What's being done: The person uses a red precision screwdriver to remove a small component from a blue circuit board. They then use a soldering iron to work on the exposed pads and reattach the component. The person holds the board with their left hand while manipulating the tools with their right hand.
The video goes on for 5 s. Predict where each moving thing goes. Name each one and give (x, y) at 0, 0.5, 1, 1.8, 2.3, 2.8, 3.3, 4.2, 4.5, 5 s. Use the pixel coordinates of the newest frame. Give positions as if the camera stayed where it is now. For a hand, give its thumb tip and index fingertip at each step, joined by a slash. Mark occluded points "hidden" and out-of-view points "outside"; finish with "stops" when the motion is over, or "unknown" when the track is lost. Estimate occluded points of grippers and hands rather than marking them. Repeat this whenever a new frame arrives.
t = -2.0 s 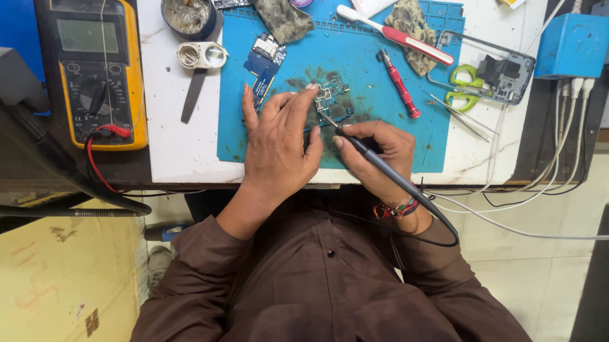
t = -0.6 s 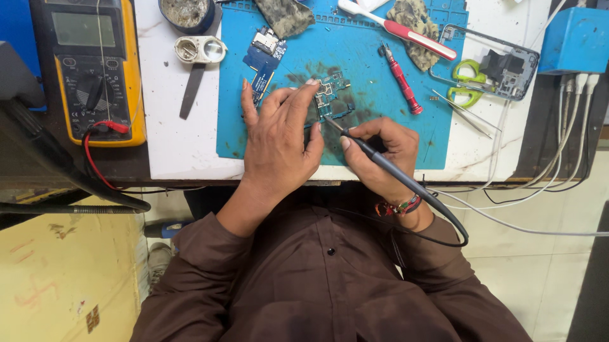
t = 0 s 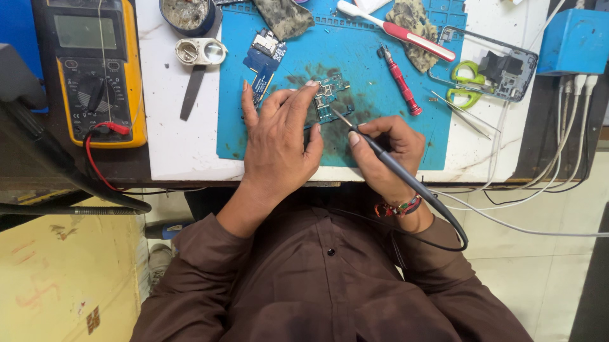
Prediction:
soldering iron with dark grey handle: (384, 158) (377, 156) (375, 156) (380, 156) (390, 153) (398, 155) (398, 156) (393, 154) (395, 150) (375, 157)
left hand: (317, 130)/(313, 83) (319, 130)/(313, 83) (319, 130)/(313, 83) (319, 129)/(314, 83) (318, 132)/(319, 85) (338, 123)/(319, 76) outside outside outside (309, 122)/(308, 97)
right hand: (353, 134)/(362, 129) (345, 133)/(355, 127) (345, 134)/(354, 127) (350, 134)/(359, 128) (362, 127)/(373, 120) (372, 127)/(383, 118) (372, 129)/(382, 121) (368, 130)/(379, 122) (370, 128)/(380, 119) (346, 135)/(355, 129)

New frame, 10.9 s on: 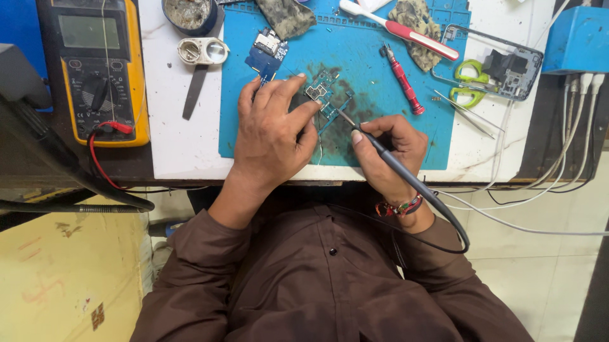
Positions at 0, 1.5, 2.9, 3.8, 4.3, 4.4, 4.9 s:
soldering iron with dark grey handle: (388, 157) (386, 159) (384, 160) (375, 158) (374, 156) (379, 155) (379, 155)
right hand: (357, 131)/(365, 127) (355, 133)/(364, 132) (353, 138)/(361, 135) (345, 136)/(352, 129) (347, 134)/(354, 127) stops

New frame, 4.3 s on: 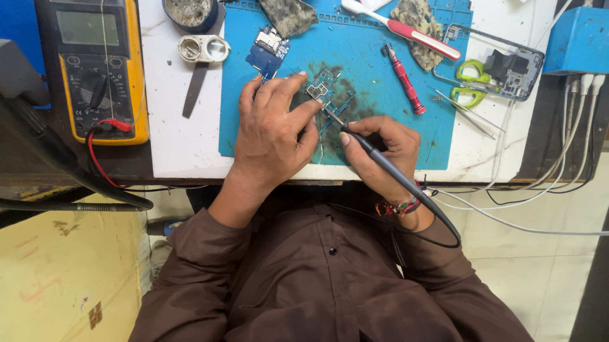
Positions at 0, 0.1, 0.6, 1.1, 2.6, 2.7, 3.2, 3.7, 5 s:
soldering iron with dark grey handle: (375, 155) (380, 154) (380, 154) (377, 155) (391, 152) (396, 151) (387, 158) (377, 159) (377, 159)
teal L-shaped circuit board: (324, 97) (324, 97) (324, 97) (324, 97) (332, 110) (333, 111) (324, 105) stops
left hand: (312, 122)/(317, 103) (312, 122)/(317, 103) (312, 121)/(317, 103) (311, 122)/(317, 103) (319, 127)/(319, 89) (321, 127)/(327, 81) (323, 117)/(312, 75) stops
right hand: (347, 133)/(355, 125) (348, 131)/(356, 124) (350, 129)/(358, 123) (349, 131)/(357, 123) (366, 123)/(374, 114) (368, 122)/(377, 112) (357, 132)/(364, 127) (348, 135)/(356, 131) (347, 134)/(355, 130)

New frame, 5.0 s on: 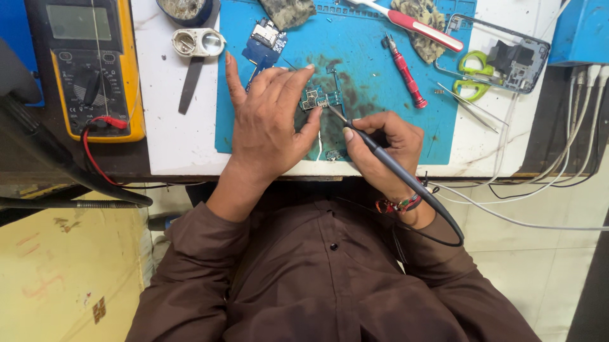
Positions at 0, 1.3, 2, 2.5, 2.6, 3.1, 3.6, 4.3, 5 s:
right hand: (349, 128)/(357, 123) (358, 127)/(367, 124) (358, 123)/(367, 120) (357, 123)/(366, 118) (357, 122)/(366, 119) (356, 120)/(365, 116) (355, 120)/(364, 112) (348, 122)/(358, 113) (345, 124)/(355, 113)

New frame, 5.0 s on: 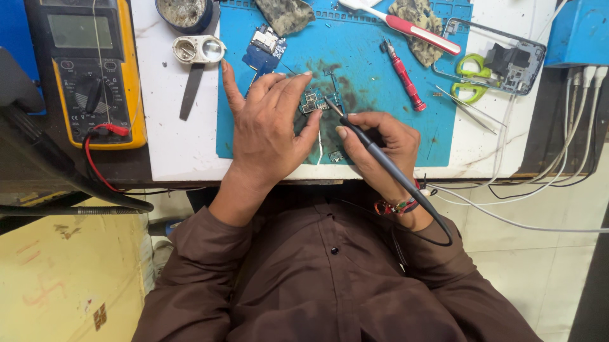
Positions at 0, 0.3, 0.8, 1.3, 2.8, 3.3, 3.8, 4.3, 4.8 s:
soldering iron with dark grey handle: (374, 150) (377, 149) (378, 152) (377, 154) (385, 155) (404, 145) (414, 158) (405, 159) (374, 164)
teal L-shaped circuit board: (321, 99) (321, 99) (321, 99) (321, 99) (319, 100) (318, 92) (322, 93) (322, 86) (322, 86)
left hand: (320, 112)/(307, 74) (320, 112)/(307, 74) (320, 112)/(308, 75) (320, 112)/(307, 76) (321, 111)/(307, 75) (316, 108)/(306, 74) (314, 105)/(301, 71) (241, 110)/(230, 84) (313, 140)/(312, 119)
right hand: (344, 128)/(353, 117) (345, 126)/(356, 115) (347, 128)/(356, 121) (348, 131)/(356, 126) (358, 128)/(365, 125) (380, 113)/(387, 112) (386, 125)/(393, 123) (381, 134)/(386, 116) (348, 150)/(356, 118)

